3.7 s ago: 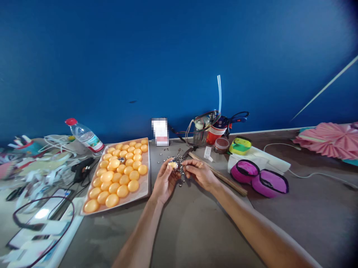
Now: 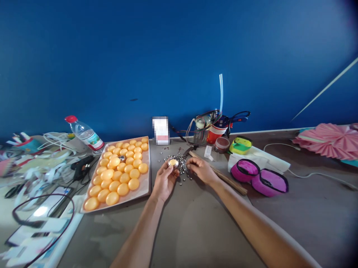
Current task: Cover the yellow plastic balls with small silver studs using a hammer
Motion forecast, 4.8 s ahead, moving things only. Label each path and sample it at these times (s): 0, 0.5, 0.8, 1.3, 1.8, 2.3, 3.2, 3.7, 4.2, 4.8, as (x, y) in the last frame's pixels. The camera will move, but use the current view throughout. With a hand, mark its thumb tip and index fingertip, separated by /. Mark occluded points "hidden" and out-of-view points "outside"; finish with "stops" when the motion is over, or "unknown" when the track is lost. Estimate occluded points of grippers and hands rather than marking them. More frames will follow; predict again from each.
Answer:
yellow ball with silver studs: (173, 163) (177, 164) (177, 164) (178, 166) (179, 166) (169, 162) (170, 161) (173, 163) (177, 166) (179, 168)

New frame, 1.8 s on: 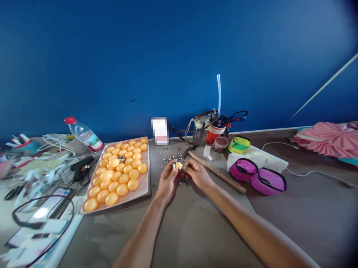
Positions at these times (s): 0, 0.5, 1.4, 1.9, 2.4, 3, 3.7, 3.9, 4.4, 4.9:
yellow ball with silver studs: (178, 167) (168, 163) (170, 162) (172, 164) (176, 167) (179, 168) (168, 162) (168, 163) (164, 164) (160, 165)
wooden-handled hammer: (214, 171) (214, 171) (214, 171) (214, 171) (214, 171) (214, 171) (214, 171) (219, 178) (189, 166) (155, 192)
left hand: (177, 168)/(178, 161) (170, 164)/(170, 161) (170, 164)/(168, 157) (173, 166)/(171, 160) (178, 168)/(176, 162) unknown
right hand: (183, 167)/(186, 169) (191, 167)/(184, 162) (190, 167)/(187, 168) (184, 166)/(184, 164) (182, 169)/(182, 169) (182, 170)/(185, 169) (197, 164)/(196, 155) (201, 163)/(197, 157) (195, 160)/(191, 154) (182, 174)/(176, 171)

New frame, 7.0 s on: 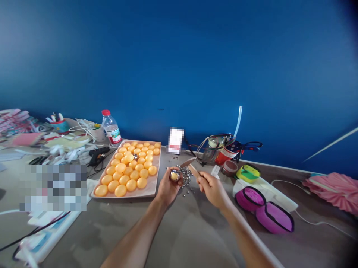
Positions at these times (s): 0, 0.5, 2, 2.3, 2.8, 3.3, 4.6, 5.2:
yellow ball with silver studs: (175, 176) (174, 173) (175, 173) (178, 173) (185, 177) stops
wooden-handled hammer: (197, 174) (208, 173) (221, 186) stops
left hand: (172, 167)/(177, 169) (171, 167)/(174, 167) (172, 166)/(176, 165) (175, 168)/(179, 163) (182, 174)/(184, 167) (186, 176)/(186, 170) (188, 178)/(187, 172) (185, 175)/(186, 171)
right hand: (199, 177)/(196, 181) (209, 177)/(206, 171) (197, 181)/(196, 182) (195, 177)/(195, 177) (195, 177)/(195, 178) (193, 178)/(194, 181) (192, 180)/(194, 182) (193, 177)/(195, 179)

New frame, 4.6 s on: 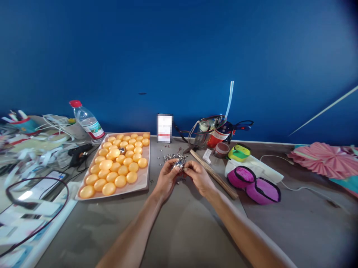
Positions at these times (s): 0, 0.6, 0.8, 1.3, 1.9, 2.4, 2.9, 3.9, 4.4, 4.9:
yellow ball with silver studs: (178, 166) (179, 166) (173, 162) (166, 162) (166, 162) (168, 163) (171, 162) (178, 164) (179, 165) (179, 166)
left hand: (179, 167)/(178, 161) (176, 165)/(177, 160) (168, 160)/(171, 155) (166, 158)/(166, 156) (166, 158)/(166, 156) (165, 159)/(168, 156) (168, 160)/(170, 154) (177, 166)/(175, 158) (179, 168)/(178, 159) unknown
right hand: (183, 169)/(185, 170) (184, 165)/(186, 167) (190, 163)/(188, 162) (190, 167)/(184, 164) (185, 169)/(181, 170) (189, 168)/(186, 169) (187, 168)/(182, 166) (185, 166)/(185, 167) stops

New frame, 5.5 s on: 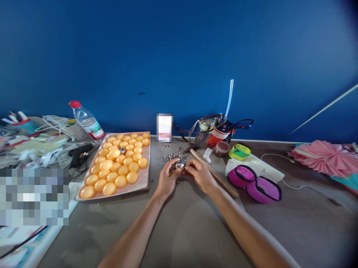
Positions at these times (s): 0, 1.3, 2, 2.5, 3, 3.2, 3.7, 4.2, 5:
yellow ball with silver studs: (180, 167) (172, 162) (171, 163) (166, 163) (165, 163) (165, 163) (165, 163) (166, 165) (169, 162)
wooden-handled hammer: (212, 171) (200, 159) (198, 157) (185, 163) (181, 168) (183, 163) (187, 160) (186, 164) (188, 159)
left hand: (181, 169)/(179, 160) (175, 163)/(172, 157) (175, 164)/(170, 156) (159, 158)/(164, 153) unknown
right hand: (184, 166)/(187, 168) (198, 162)/(196, 157) (200, 161)/(198, 154) (187, 167)/(188, 174) (185, 170)/(187, 176) (186, 168)/(187, 176) (188, 165)/(190, 174) (190, 164)/(193, 174) (191, 162)/(193, 172)

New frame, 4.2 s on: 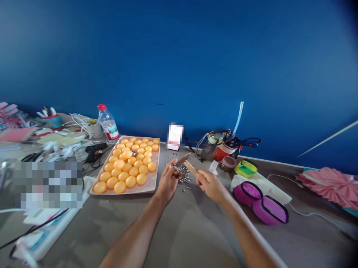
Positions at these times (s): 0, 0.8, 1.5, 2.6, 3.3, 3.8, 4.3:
wooden-handled hammer: (195, 172) (197, 168) (205, 171) (218, 186) stops
left hand: (173, 164)/(176, 160) (174, 165)/(177, 159) (175, 166)/(178, 160) (167, 163)/(178, 167) (171, 165)/(178, 163) (174, 165)/(182, 165) (180, 169)/(179, 166)
right hand: (198, 173)/(200, 183) (200, 171)/(200, 181) (207, 172)/(205, 168) (189, 181)/(184, 177) (193, 177)/(189, 171) (191, 178)/(189, 179) (190, 177)/(190, 179)

